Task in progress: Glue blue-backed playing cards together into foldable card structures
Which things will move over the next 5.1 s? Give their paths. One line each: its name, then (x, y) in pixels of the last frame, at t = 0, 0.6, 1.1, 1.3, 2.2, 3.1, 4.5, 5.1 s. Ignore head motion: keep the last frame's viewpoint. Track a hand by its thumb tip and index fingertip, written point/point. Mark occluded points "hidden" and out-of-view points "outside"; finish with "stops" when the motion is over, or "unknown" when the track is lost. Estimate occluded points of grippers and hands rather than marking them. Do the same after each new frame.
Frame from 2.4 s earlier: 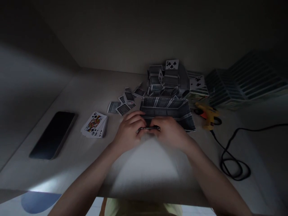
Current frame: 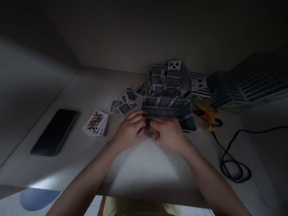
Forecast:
left hand: (150, 128)/(147, 131) (149, 127)/(145, 130) (146, 129)/(146, 127) (148, 130)/(146, 128) (153, 128)/(150, 129) (151, 132)/(148, 128) (151, 132)/(159, 130) (151, 130)/(161, 130)
right hand: (155, 128)/(153, 132) (155, 128)/(151, 131) (149, 127)/(150, 130) (149, 128)/(149, 130) (156, 127)/(157, 130) (155, 128)/(154, 128) (163, 133)/(161, 132) (164, 129)/(169, 136)

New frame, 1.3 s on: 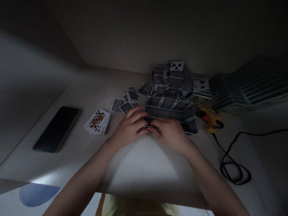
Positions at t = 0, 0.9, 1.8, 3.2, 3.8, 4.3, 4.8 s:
left hand: (149, 130)/(147, 128) (154, 128)/(151, 129) (153, 131)/(149, 127) (152, 131)/(160, 129) (153, 129)/(162, 130) (152, 134)/(163, 129) (156, 139)/(155, 115)
right hand: (151, 127)/(150, 130) (157, 127)/(158, 130) (156, 128)/(155, 128) (164, 133)/(162, 132) (165, 129)/(170, 137) (169, 133)/(164, 131) (170, 127)/(168, 123)

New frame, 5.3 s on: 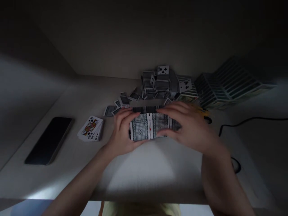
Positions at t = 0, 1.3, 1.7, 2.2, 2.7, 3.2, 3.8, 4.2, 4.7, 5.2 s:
long box made of blue-backed playing cards: (157, 122) (159, 118) (157, 113) (158, 115) (156, 116) (155, 115) (153, 111) stops
left hand: (149, 137)/(140, 114) (146, 131)/(146, 110) (144, 128)/(144, 109) (144, 130)/(144, 109) (143, 133)/(139, 111) (140, 132)/(137, 112) (147, 133)/(134, 115) (155, 145)/(136, 122) (141, 134)/(144, 123) (149, 136)/(154, 118)
right hand: (158, 131)/(156, 113) (158, 131)/(154, 107) (147, 126)/(148, 122) (143, 123)/(150, 127) (144, 123)/(152, 126) (145, 123)/(152, 124) (150, 132)/(150, 115) (158, 133)/(154, 114) (163, 137)/(157, 119) (161, 138)/(156, 120)

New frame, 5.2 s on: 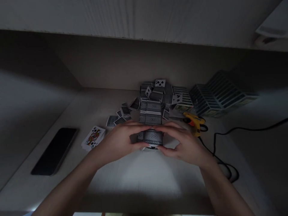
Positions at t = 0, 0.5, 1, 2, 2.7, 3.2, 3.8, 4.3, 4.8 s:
left hand: (148, 145)/(153, 128) (147, 132)/(149, 130) (149, 144)/(155, 131) unknown
right hand: (160, 146)/(154, 130) (160, 147)/(162, 137) (161, 146)/(165, 143) (160, 147)/(163, 148) (159, 147)/(161, 149) (159, 148)/(161, 150) (157, 146)/(154, 134) (156, 145)/(154, 136) (156, 144)/(154, 136)

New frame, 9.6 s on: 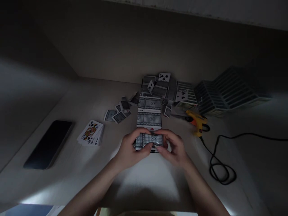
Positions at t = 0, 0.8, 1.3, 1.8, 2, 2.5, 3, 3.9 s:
long box made of blue-backed playing cards: (149, 123) (153, 122) (154, 128) (153, 131) (150, 132) (151, 132) (150, 135) (150, 135)
left hand: (150, 143)/(150, 135) (151, 143)/(153, 135) (137, 143)/(150, 119) (135, 143)/(143, 114) (137, 147)/(141, 114) (130, 134)/(140, 121) (125, 126)/(135, 124) (126, 122)/(136, 126)
right hand: (157, 147)/(155, 134) (168, 138)/(166, 122) (184, 125)/(173, 122) (184, 128)/(176, 122) (179, 129)/(177, 121) (179, 130)/(176, 120) (164, 143)/(175, 118) (162, 143)/(171, 120)

